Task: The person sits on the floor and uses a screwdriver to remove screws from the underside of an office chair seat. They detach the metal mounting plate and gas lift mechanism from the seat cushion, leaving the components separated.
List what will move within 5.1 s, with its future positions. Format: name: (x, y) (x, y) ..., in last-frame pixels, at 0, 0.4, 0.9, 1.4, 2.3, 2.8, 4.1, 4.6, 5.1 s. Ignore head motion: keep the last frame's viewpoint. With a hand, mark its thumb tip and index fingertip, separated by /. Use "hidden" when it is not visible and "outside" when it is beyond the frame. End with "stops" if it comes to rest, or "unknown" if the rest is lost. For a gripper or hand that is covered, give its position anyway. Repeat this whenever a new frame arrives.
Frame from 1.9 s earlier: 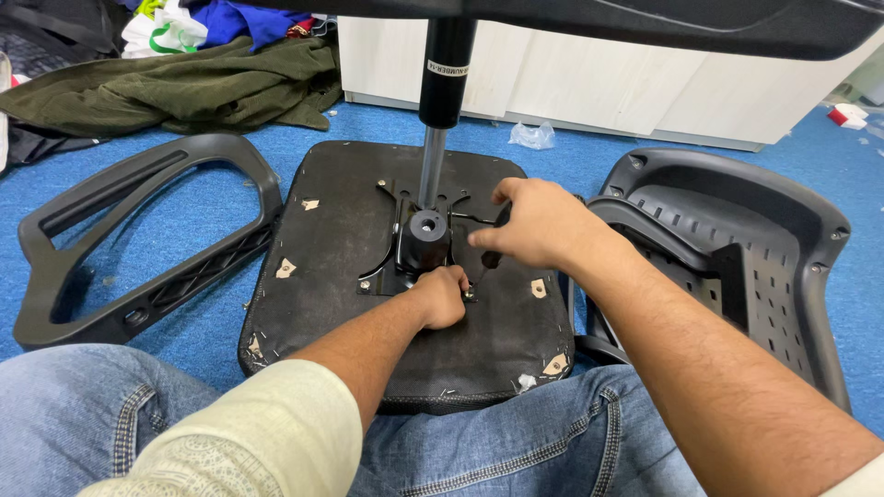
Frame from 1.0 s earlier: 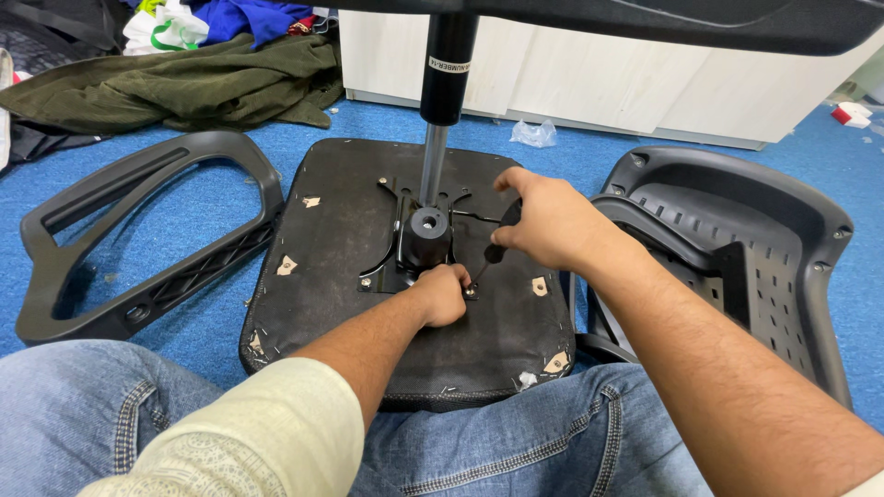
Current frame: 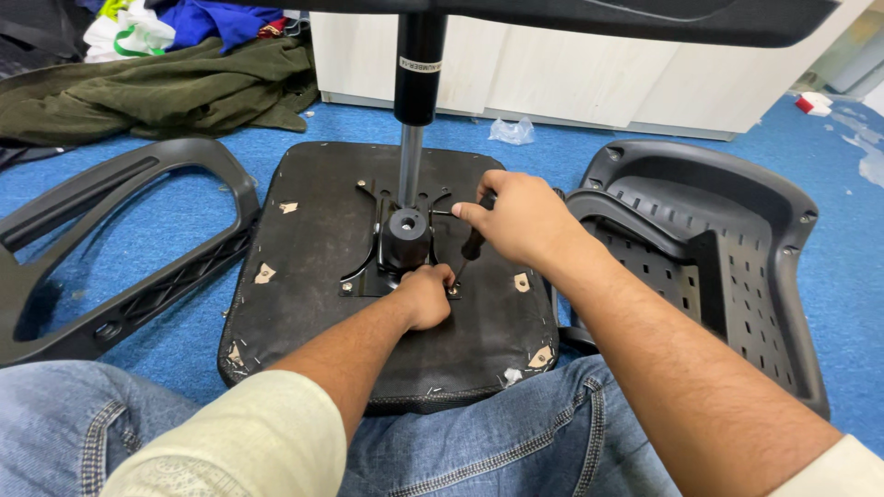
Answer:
right hand: (458, 216)/(484, 201) (467, 228)/(482, 178) (484, 244)/(487, 167) (484, 233)/(499, 171) (462, 230)/(494, 184) (483, 242)/(479, 175) (479, 239)/(480, 175) (484, 242)/(475, 182) (477, 235)/(478, 169)

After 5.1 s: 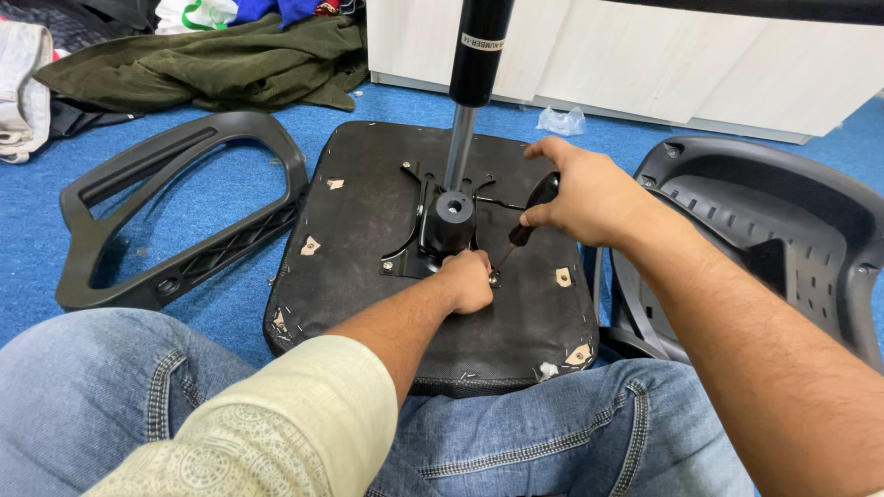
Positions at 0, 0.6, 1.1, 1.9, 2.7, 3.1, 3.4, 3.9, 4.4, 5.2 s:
black-handled screwdriver: (521, 233) (523, 236) (528, 238) (529, 236) (528, 237) (532, 236) (530, 236) (532, 238) (533, 237) (561, 266)
right hand: (529, 223)/(534, 156) (527, 218)/(541, 153) (524, 208)/(548, 174) (543, 224)/(540, 165) (525, 206)/(543, 180) (533, 211)/(547, 155) (531, 199)/(549, 170) (525, 197)/(550, 165) (522, 202)/(555, 160) (589, 221)/(623, 178)

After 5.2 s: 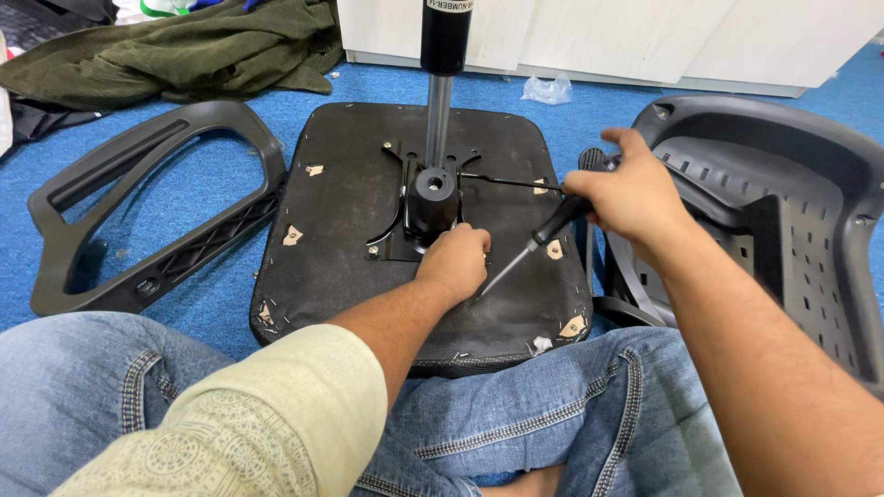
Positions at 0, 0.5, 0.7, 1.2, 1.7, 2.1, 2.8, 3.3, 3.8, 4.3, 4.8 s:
black-handled screwdriver: (544, 235) (508, 297) (508, 302) stops
left hand: (477, 265)/(484, 254) (481, 256)/(481, 246) (480, 255)/(477, 244) (499, 258)/(477, 242) (494, 256)/(481, 248) (505, 256)/(477, 249) (488, 259)/(478, 249) (497, 251)/(474, 259) (492, 256)/(477, 262) (497, 264)/(478, 248) (498, 253)/(482, 257)
right hand: (569, 185)/(603, 137) (539, 250)/(545, 256) (535, 260)/(543, 267) stops

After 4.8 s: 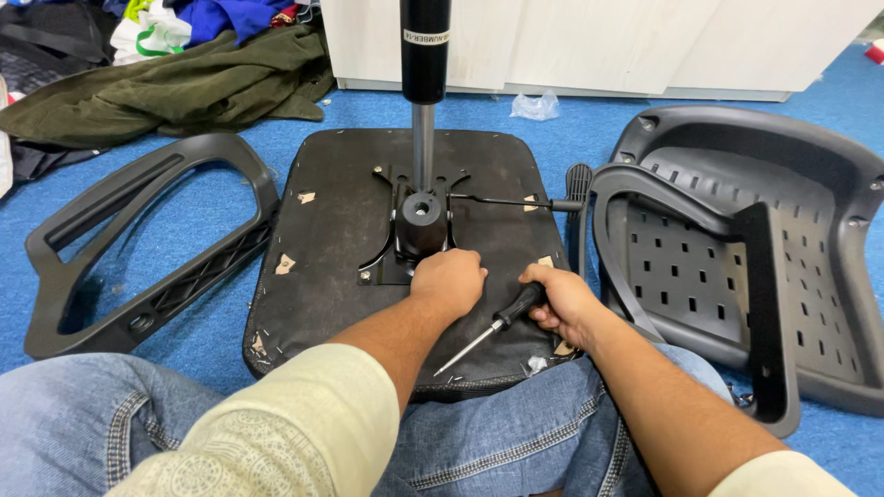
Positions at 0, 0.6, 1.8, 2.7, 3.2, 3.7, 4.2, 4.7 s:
black-handled screwdriver: (504, 319) (502, 319) (506, 323) (380, 322) (368, 323) stops
left hand: (485, 272)/(471, 277) (476, 273)/(470, 268) (470, 271)/(465, 276) (411, 314)/(391, 334) (405, 316)/(387, 320) stops
right hand: (524, 276)/(533, 286) (523, 274)/(528, 285) (527, 277)/(536, 288) (464, 257)/(497, 268) (471, 274)/(468, 268) (462, 277)/(480, 271) (454, 267)/(485, 267) (469, 274)/(466, 270)

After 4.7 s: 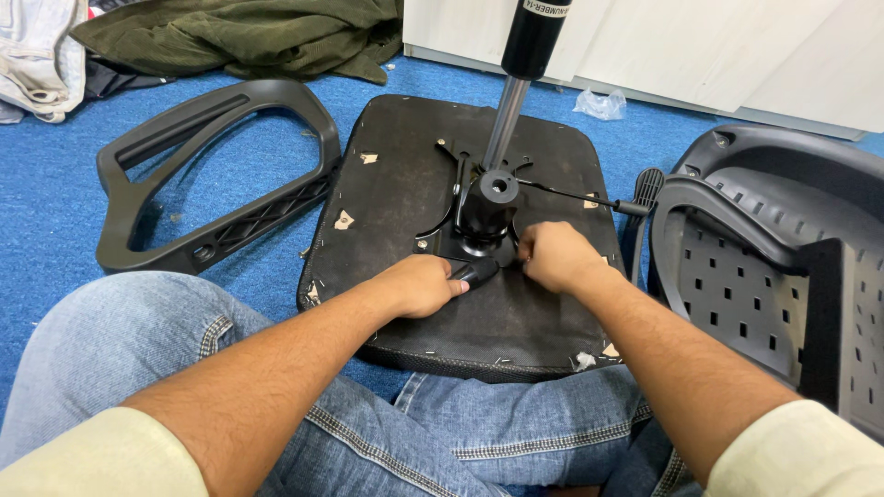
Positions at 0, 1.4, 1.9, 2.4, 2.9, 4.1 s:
black-handled screwdriver: (430, 290) (431, 290) (431, 291) (433, 289) (439, 284) (466, 186)
small silver screw: hidden (529, 263) (531, 232) hidden hidden hidden
left hand: (467, 285)/(446, 290) (469, 284)/(448, 286) (467, 285)/(446, 284) (466, 284)/(445, 288) (468, 280)/(441, 290) (398, 245)/(405, 236)
right hand: (531, 262)/(526, 257) (539, 261)/(530, 261) (534, 241)/(545, 236) (584, 260)/(573, 266) (646, 293)/(645, 313) (476, 146)/(504, 158)

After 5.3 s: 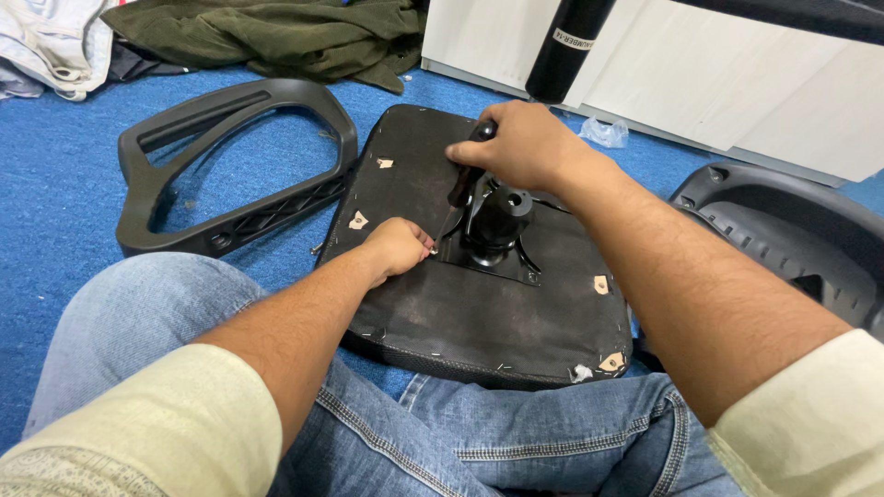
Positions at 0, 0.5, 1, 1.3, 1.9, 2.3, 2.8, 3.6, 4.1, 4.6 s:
left hand: (428, 250)/(432, 248) (431, 254)/(423, 248) (434, 257)/(436, 248) (435, 257)/(429, 250) (440, 254)/(425, 247) (445, 251)/(426, 250) (434, 254)/(433, 249) (433, 254)/(434, 243) (444, 250)/(425, 242) (448, 248)/(429, 250)
right hand: (453, 156)/(484, 154) (478, 195)/(450, 157) (466, 186)/(450, 123) (447, 171)/(460, 131) (452, 182)/(454, 117) (448, 176)/(454, 117) (449, 174)/(458, 127) (450, 181)/(454, 123) (445, 178)/(450, 128) (443, 171)/(451, 130)

